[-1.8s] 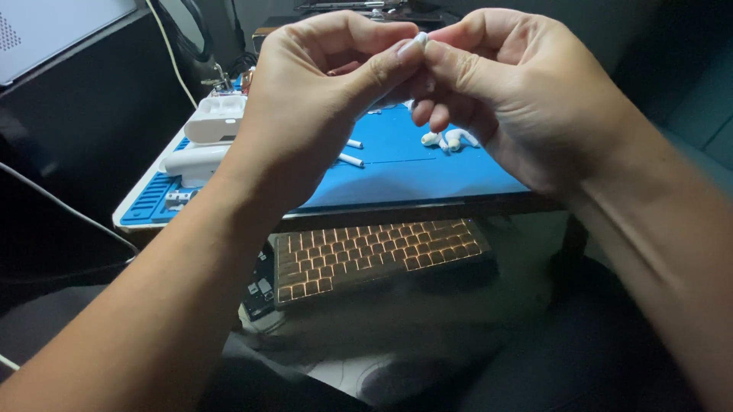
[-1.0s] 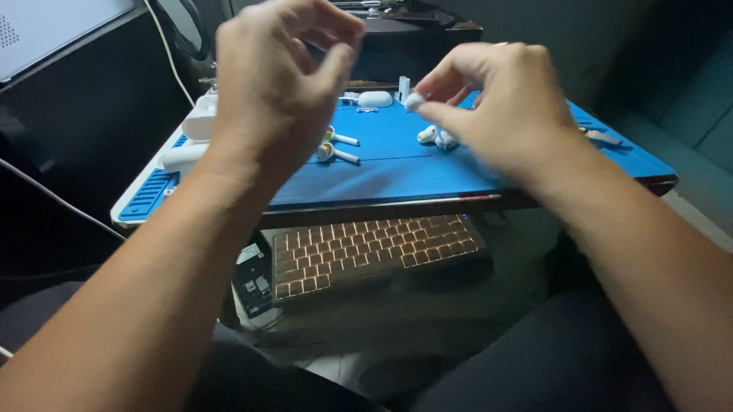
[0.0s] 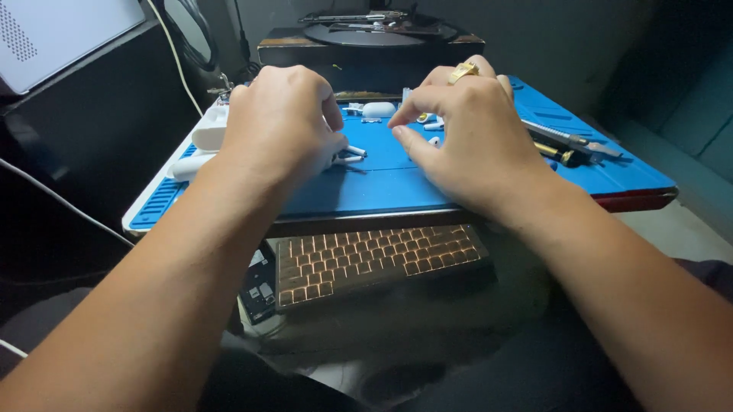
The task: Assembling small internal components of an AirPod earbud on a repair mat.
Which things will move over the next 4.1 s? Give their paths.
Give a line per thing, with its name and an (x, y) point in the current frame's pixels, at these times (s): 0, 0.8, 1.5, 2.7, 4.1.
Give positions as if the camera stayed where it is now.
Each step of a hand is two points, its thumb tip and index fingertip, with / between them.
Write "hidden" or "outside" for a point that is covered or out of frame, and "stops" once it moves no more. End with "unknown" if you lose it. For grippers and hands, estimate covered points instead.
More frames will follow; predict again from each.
white earbud with yellow internals: (350, 149) (402, 86) (406, 87) (411, 76) (413, 100)
left hand: (344, 138)/(340, 132) (411, 88)/(401, 66) (402, 77)/(398, 70) (408, 72)/(409, 38) (411, 78)/(419, 51)
right hand: (397, 128)/(394, 125) (412, 93)/(395, 74) (409, 91)/(393, 69) (415, 73)/(405, 59) (411, 78)/(384, 77)

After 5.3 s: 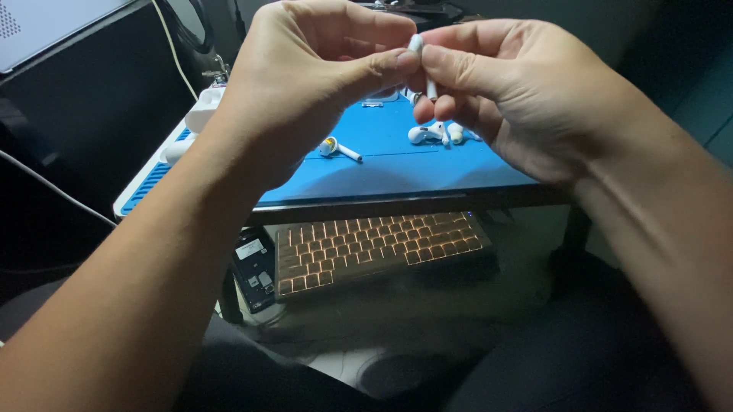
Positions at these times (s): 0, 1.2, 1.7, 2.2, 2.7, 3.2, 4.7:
white earbud with yellow internals: (421, 57) (427, 27) (427, 31) (425, 39) (426, 42) (427, 36) (422, 23)
left hand: (412, 69)/(418, 37) (406, 30)/outside (408, 29)/(432, 33) (407, 33)/(446, 8) (407, 39)/(430, 40) (406, 37)/(435, 36) (420, 19)/(418, 41)
right hand: (424, 57)/(404, 56) (430, 20)/(399, 26) (427, 34)/(404, 32) (411, 39)/(404, 43) (431, 51)/(413, 42) (425, 35)/(412, 36) (422, 28)/(407, 24)

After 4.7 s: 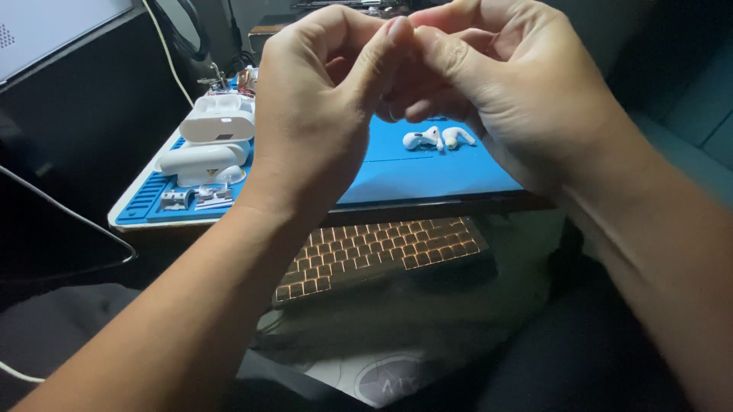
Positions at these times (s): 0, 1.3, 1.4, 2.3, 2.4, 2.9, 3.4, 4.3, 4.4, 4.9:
white earbud with yellow internals: (413, 34) (412, 19) (413, 21) (411, 25) (411, 26) (410, 40) (408, 42) (408, 31) (407, 32) (397, 49)
left hand: (411, 32)/(410, 52) (396, 28)/(415, 8) (398, 33)/(420, 19) (404, 47)/(421, 13) (406, 50)/(423, 17) (399, 50)/(422, 24) (396, 59)/(426, 34) (397, 33)/(423, 30) (395, 33)/(422, 33) (390, 38)/(404, 18)
right hand: (414, 40)/(399, 35) (412, 28)/(402, 28) (412, 27)/(416, 21) (416, 18)/(412, 29) (416, 16)/(415, 36) (417, 24)/(419, 41) (413, 32)/(419, 35) (405, 34)/(416, 23) (407, 35)/(424, 16) (404, 11)/(396, 52)

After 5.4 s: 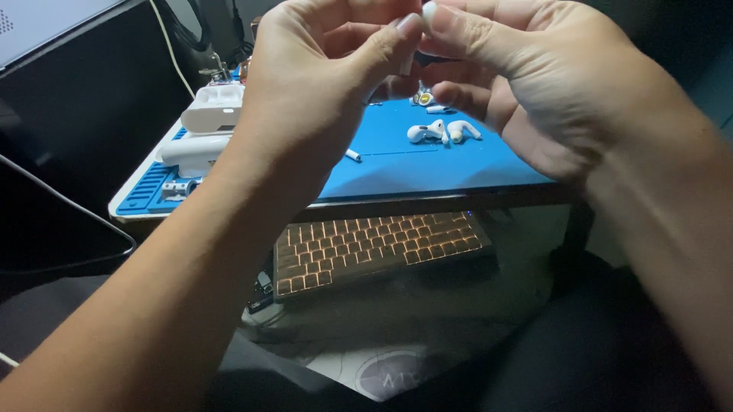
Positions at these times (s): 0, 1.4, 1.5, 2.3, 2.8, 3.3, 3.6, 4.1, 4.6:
white earbud with yellow internals: (420, 27) (423, 37) (425, 31) (424, 46) (424, 21) (420, 36) (416, 19) (416, 21) (428, 32)
left hand: (419, 32)/outside (408, 28)/(431, 23) (404, 27)/(423, 11) (413, 39)/(435, 35) (409, 35)/(425, 14) (406, 49)/(425, 32) (393, 40)/(422, 13) (397, 42)/(422, 18) (419, 41)/(410, 2)
right hand: (432, 18)/(412, 21) (413, 36)/outside (422, 32)/(425, 1) (409, 49)/(420, 32) (418, 23)/(436, 12) (421, 38)/(415, 37) (416, 26)/(430, 15) (419, 29)/(413, 19) (434, 32)/(414, 35)

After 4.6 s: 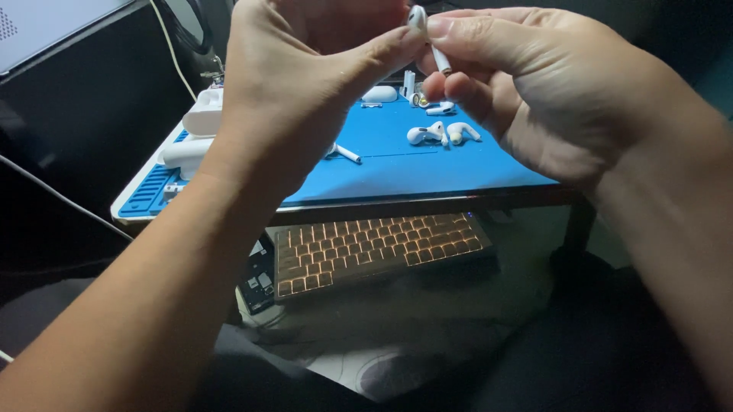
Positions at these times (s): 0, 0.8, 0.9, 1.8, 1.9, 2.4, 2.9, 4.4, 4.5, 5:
white earbud with yellow internals: (427, 34) (435, 41) (435, 40) (429, 15) (428, 18) (429, 46) (424, 46) (425, 36) (425, 39) (424, 28)
left hand: (417, 44)/(408, 5) (421, 53)/(419, 18) (421, 52)/(420, 11) (412, 28)/(438, 30) (406, 33)/(431, 34) (418, 36)/(427, 80) (409, 51)/(425, 78) (423, 48)/(433, 41) (427, 48)/(434, 39) (417, 42)/(416, 8)
right hand: (433, 34)/(413, 37) (442, 42)/(419, 42) (442, 42)/(411, 36) (429, 19)/(429, 11) (425, 25)/(427, 2) (438, 46)/(429, 50) (435, 51)/(432, 50) (429, 41)/(433, 55) (431, 42)/(436, 55) (433, 27)/(425, 43)

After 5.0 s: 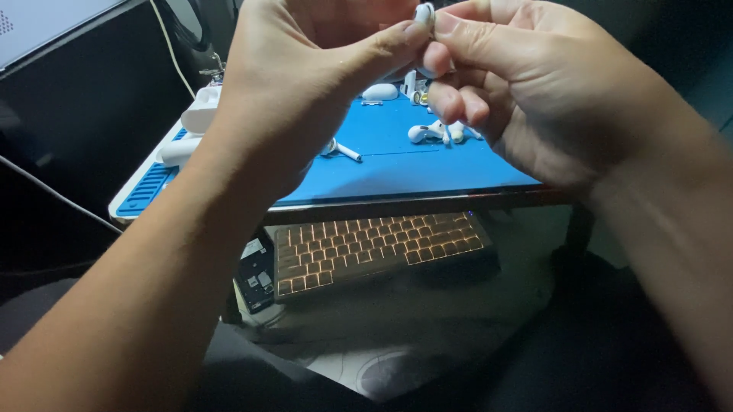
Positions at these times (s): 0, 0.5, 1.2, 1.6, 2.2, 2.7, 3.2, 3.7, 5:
white earbud with yellow internals: (425, 23) (430, 25) (436, 20) (428, 19) (432, 42) (428, 26) (427, 23) (429, 34) outside
left hand: (418, 38)/(417, 2) (420, 42)/(426, 12) (426, 34)/outside (429, 35)/outside (435, 50)/(433, 24) (426, 44)/(424, 15) (414, 37)/(420, 12) (416, 46)/(417, 27) (414, 8)/outside
right hand: (434, 23)/(426, 39) (445, 26)/(420, 47) (428, 27)/(425, 58) (428, 12)/(401, 48) (437, 50)/(425, 39) (438, 32)/(433, 48) (440, 25)/(424, 43) (435, 39)/(414, 47) outside/(407, 17)

